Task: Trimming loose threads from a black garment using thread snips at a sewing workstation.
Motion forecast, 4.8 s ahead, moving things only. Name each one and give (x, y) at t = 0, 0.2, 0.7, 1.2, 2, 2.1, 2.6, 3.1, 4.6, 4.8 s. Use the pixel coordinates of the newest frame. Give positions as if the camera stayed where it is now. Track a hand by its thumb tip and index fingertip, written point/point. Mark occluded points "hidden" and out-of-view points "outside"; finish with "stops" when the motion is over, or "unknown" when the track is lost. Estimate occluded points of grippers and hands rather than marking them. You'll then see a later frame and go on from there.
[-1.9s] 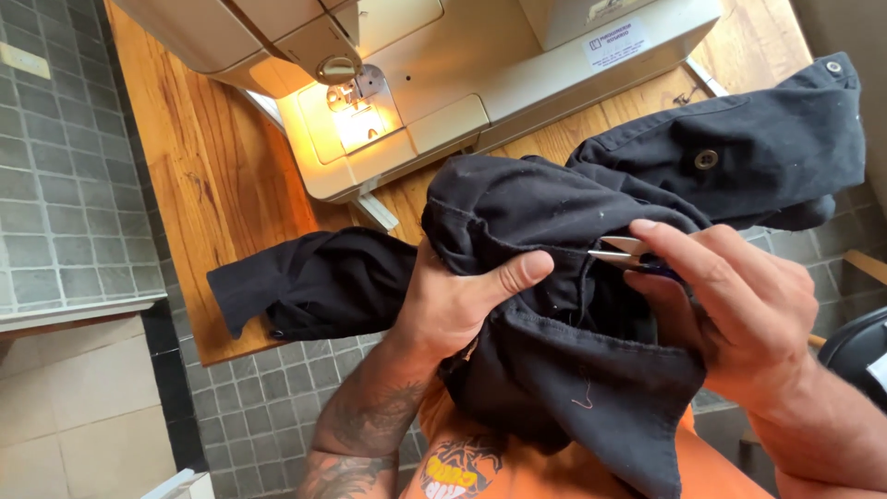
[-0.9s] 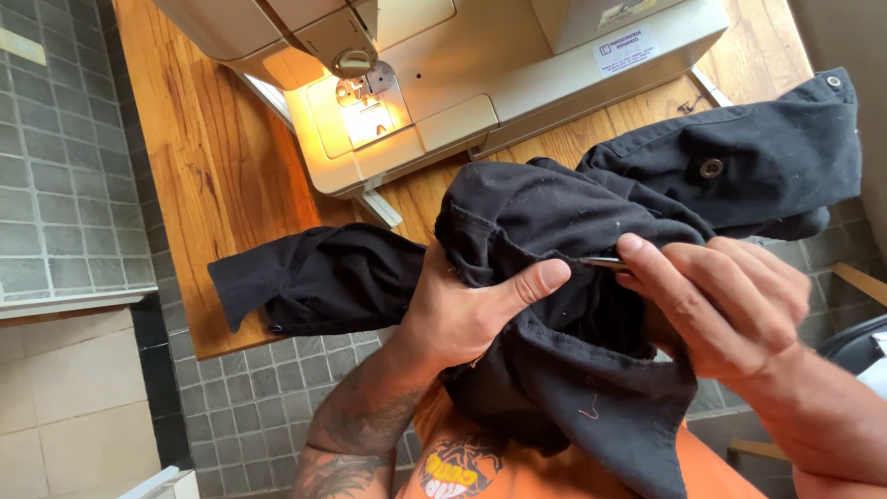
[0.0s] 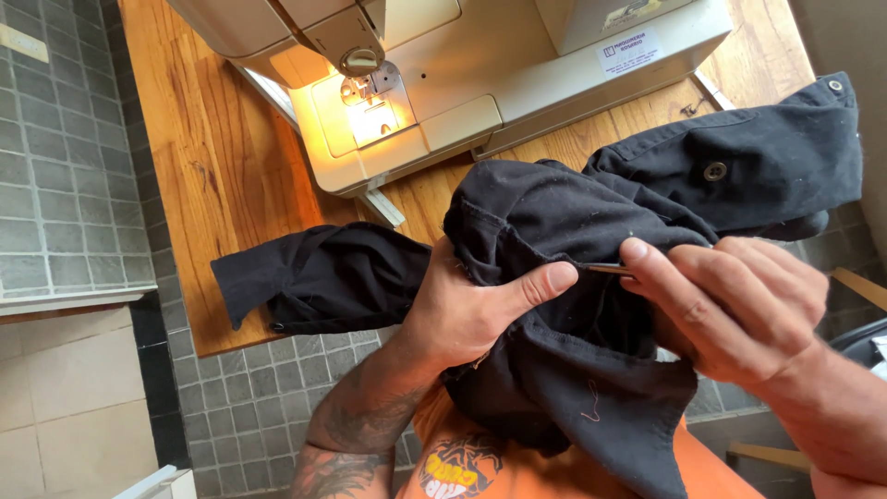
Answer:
black garment: (571, 249) (571, 251) (569, 251) (568, 248) (570, 290) (571, 289) (560, 274) (544, 235) (536, 218) (535, 217)
thread snips: (618, 269) (641, 266) (635, 273) (632, 277) (609, 257) (602, 250) (634, 258) (621, 194) (628, 171) (625, 165)
left hand: (569, 269)/(562, 222) (567, 274)/(558, 227) (555, 273)/(548, 227) (555, 265)/(549, 224) (559, 261)/(554, 222) (558, 259)/(555, 219) (551, 240)/(549, 211) (552, 173)/(554, 151) (546, 139)/(541, 125) (547, 137)/(544, 125)
right hand: (640, 275)/(632, 246) (648, 276)/(656, 243) (644, 285)/(647, 246) (643, 286)/(645, 248) (620, 265)/(623, 234) (615, 256)/(619, 232) (631, 266)/(646, 223) (619, 205)/(633, 160) (617, 177)/(639, 135) (614, 172)/(634, 131)

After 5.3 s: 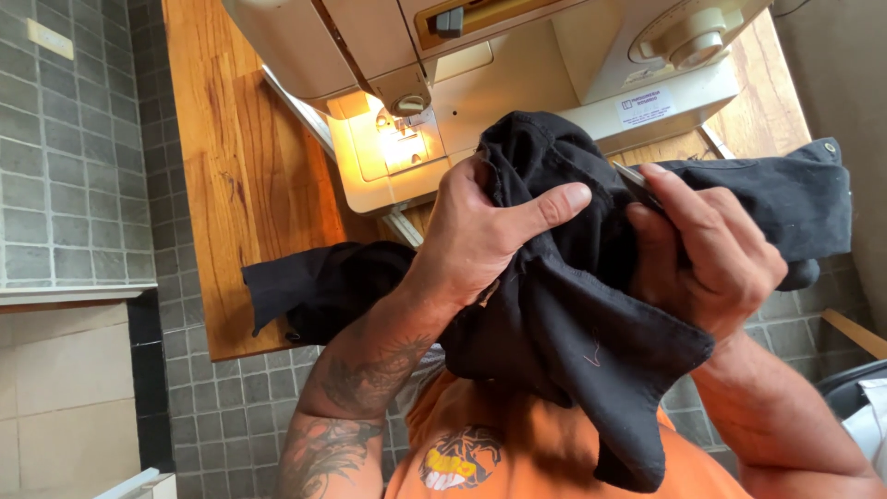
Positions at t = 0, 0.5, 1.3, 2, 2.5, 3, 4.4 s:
black garment: (561, 256) (559, 261) (562, 265) (559, 268) (563, 279) stops
thread snips: (643, 190) (650, 216) (636, 201) (656, 223) (642, 214) (667, 226) (654, 212)
left hand: (584, 189)/(578, 163) (585, 192)/(579, 168) (598, 200)/(587, 169) (592, 204)/(588, 174) (600, 211)/(589, 178) (599, 211)/(594, 174) (603, 208)/(599, 165)
right hand: (643, 195)/(654, 172) (643, 220)/(660, 188) (640, 210)/(649, 184) (647, 228)/(666, 193) (646, 215)/(653, 188) (658, 232)/(680, 197) (649, 215)/(664, 184)

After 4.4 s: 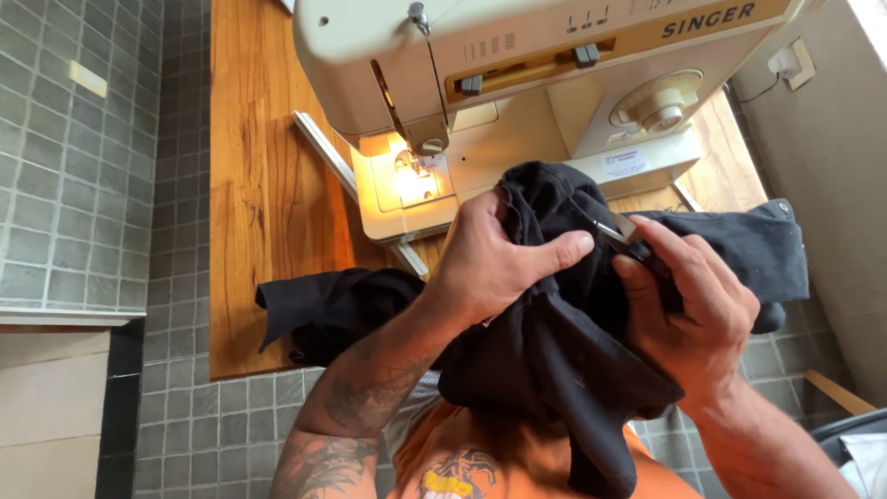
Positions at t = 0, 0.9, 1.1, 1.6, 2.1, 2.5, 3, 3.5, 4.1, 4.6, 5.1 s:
thread snips: (632, 245) (625, 230) (624, 230) (648, 263) (624, 251) (619, 246) (627, 247) (622, 253) (622, 250) (617, 247) (614, 242)
left hand: (589, 237)/(585, 203) (610, 221)/(580, 198) (612, 219)/(582, 198) (593, 238)/(588, 199) (583, 232)/(577, 194) (583, 233)/(579, 196) (583, 241)/(572, 209) (580, 231)/(572, 204) (580, 230)/(574, 202) (578, 228)/(572, 201) (583, 233)/(569, 209)
right hand: (628, 248)/(640, 222) (617, 235)/(632, 212) (619, 232)/(628, 211) (633, 265)/(656, 236) (614, 260)/(630, 232) (611, 255)/(624, 226) (620, 250)/(638, 223) (613, 259)/(629, 231) (612, 256)/(627, 228) (609, 256)/(623, 227) (607, 251)/(618, 221)

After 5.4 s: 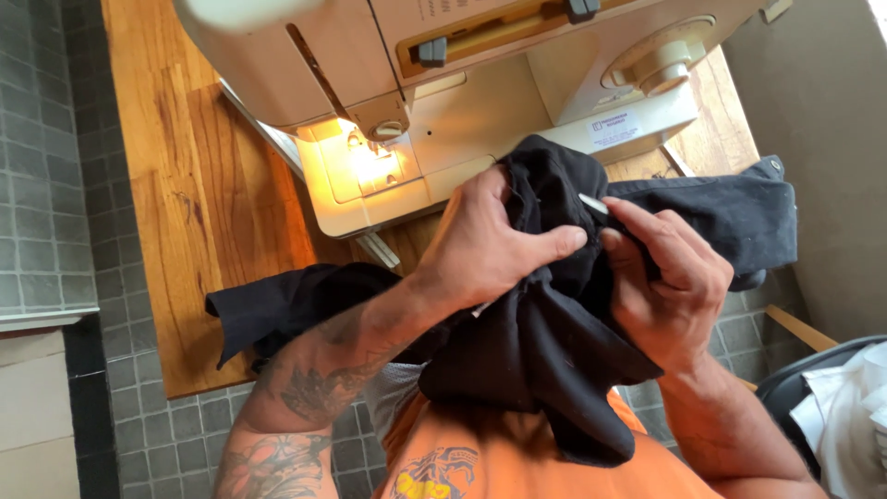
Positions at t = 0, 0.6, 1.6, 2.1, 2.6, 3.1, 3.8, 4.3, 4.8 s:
thread snips: (608, 215) (630, 243) (633, 221) (630, 245) (623, 238) (622, 237) (634, 239) (636, 250) (623, 239)
left hand: (579, 231)/(558, 190) (581, 220)/(570, 180) (584, 235)/(566, 197) (583, 219)/(576, 199) (581, 224)/(576, 207) (582, 226)/(577, 207) (584, 218)/(591, 195) (585, 223)/(572, 213) (585, 231)/(565, 225)
right hand: (609, 227)/(613, 203) (617, 249)/(636, 217) (625, 232)/(638, 205) (618, 248)/(638, 217) (614, 244)/(630, 212) (613, 242)/(628, 210) (622, 246)/(644, 212) (623, 251)/(646, 221) (614, 247)/(631, 214)

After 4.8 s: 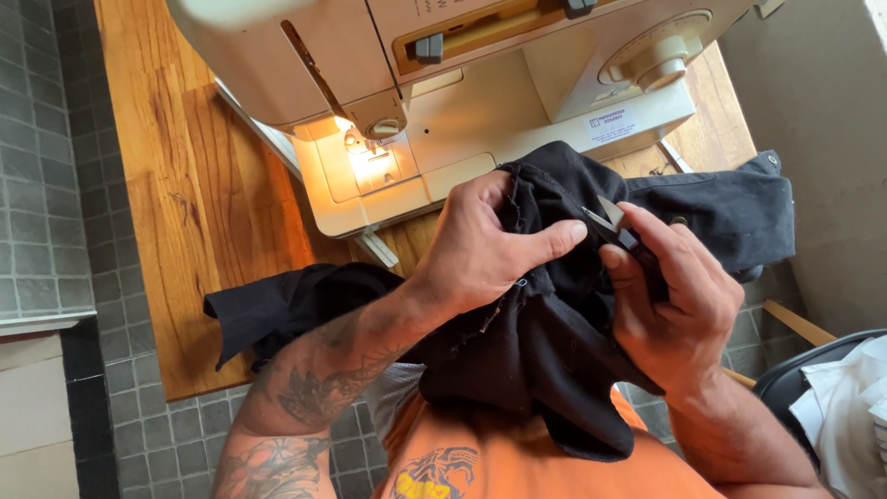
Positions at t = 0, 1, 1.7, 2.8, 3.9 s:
thread snips: (621, 236) (603, 229) (629, 233) (621, 214) (617, 240)
right hand: (612, 243)/(629, 210) (607, 234)/(612, 210) (618, 241)/(638, 207) (624, 230)/(629, 197) (609, 246)/(625, 213)

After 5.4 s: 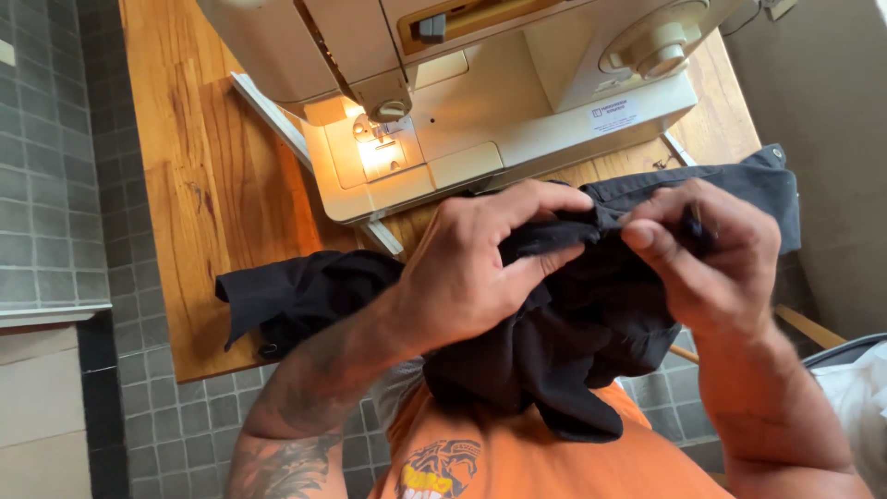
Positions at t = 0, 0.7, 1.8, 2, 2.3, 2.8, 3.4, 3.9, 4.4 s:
black garment: (568, 305) (574, 309) (575, 302) (576, 307) (584, 306) (587, 307) (582, 309) stops
thread snips: (693, 225) (641, 243) (609, 258) (600, 255) (620, 253) (625, 261) (611, 263) (606, 259) hidden
left hand: (584, 250)/(586, 214) (580, 284)/(561, 275) (572, 279)/(561, 278) (572, 275)/(562, 284) (577, 278)/(566, 283) (579, 285)/(565, 289) stops
right hand: (632, 225)/(639, 229) (598, 233)/(597, 240) (624, 267)/(615, 230) (636, 254)/(610, 222) (648, 257)/(634, 230) (641, 264)/(633, 233) (644, 261)/(626, 234) (639, 254)/(623, 236) (638, 257)/(614, 231)

